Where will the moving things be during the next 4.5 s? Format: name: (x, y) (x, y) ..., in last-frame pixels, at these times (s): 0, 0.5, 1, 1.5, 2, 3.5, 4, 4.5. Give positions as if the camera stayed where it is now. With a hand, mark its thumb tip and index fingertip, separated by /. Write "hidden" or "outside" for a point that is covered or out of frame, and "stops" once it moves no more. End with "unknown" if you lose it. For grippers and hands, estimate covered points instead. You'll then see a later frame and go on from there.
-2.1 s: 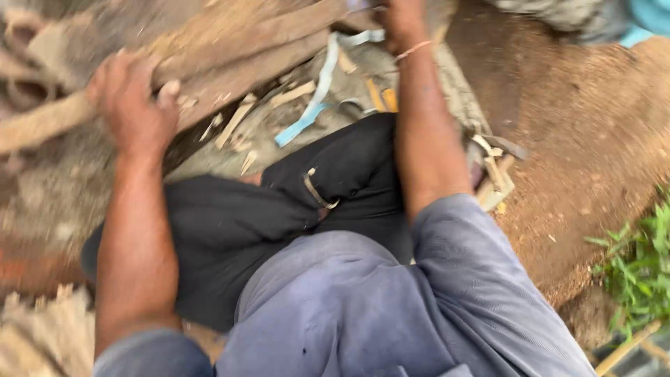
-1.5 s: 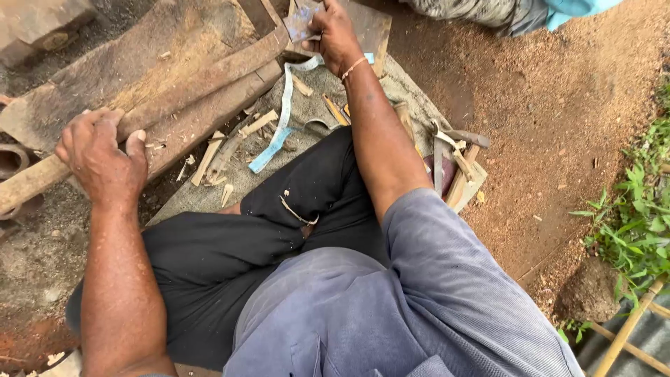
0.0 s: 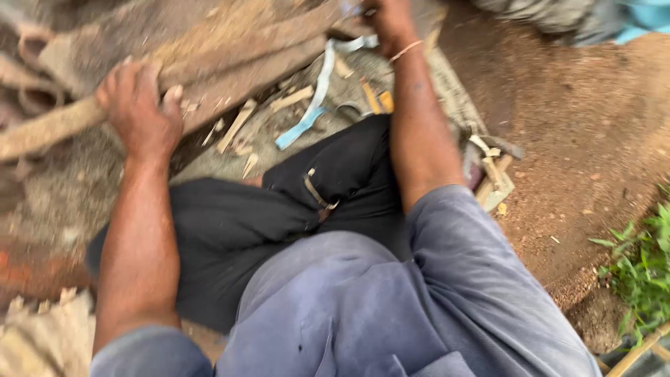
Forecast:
blue-grey metal block with a short stem: (352, 6) (353, 20) (355, 36) (370, 24) (360, 9) (331, 37) (328, 37) (324, 36)
left hand: (175, 95)/(158, 71) (175, 103)/(156, 78) (172, 108)/(148, 74) (171, 106)/(149, 87) (176, 92)/(164, 77) (252, 86)/(228, 56) (306, 59)/(287, 37) (315, 58)/(303, 22)

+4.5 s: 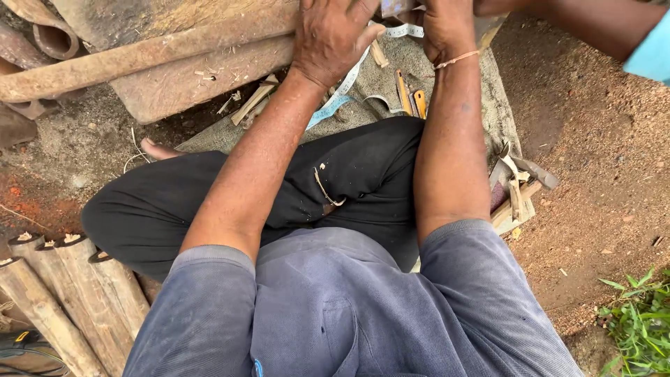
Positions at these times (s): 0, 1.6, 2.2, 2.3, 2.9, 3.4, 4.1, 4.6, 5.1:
blue-grey metal block with a short stem: (398, 6) (402, 4) (414, 38) (357, 36) (299, 79) stops
left hand: (380, 29)/outside (377, 16)/outside (333, 28)/outside (279, 43)/(247, 1) (271, 239)/(262, 220) (280, 189)/(283, 155) (289, 159)/(294, 153) (289, 157)/(294, 158) (283, 152)/(285, 152)
right hand: outside outside outside outside (340, 143)/(343, 122) (290, 165)/(296, 162) (282, 151)/(275, 155) (276, 164)/(271, 162) (271, 163)/(267, 157)

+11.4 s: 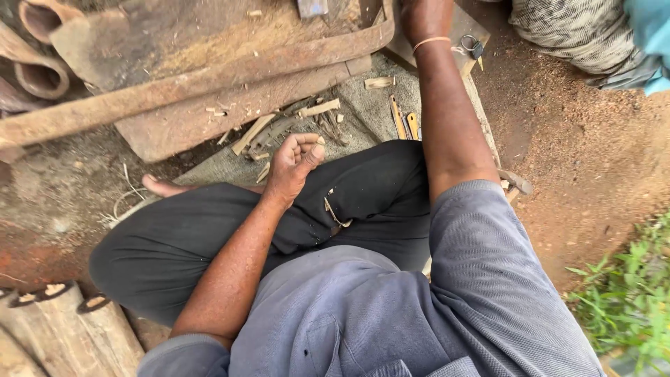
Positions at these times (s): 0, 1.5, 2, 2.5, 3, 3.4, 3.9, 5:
left hand: (320, 148)/(317, 138) (330, 153)/(324, 141) (330, 153)/(324, 141) (331, 154)/(325, 141) stops

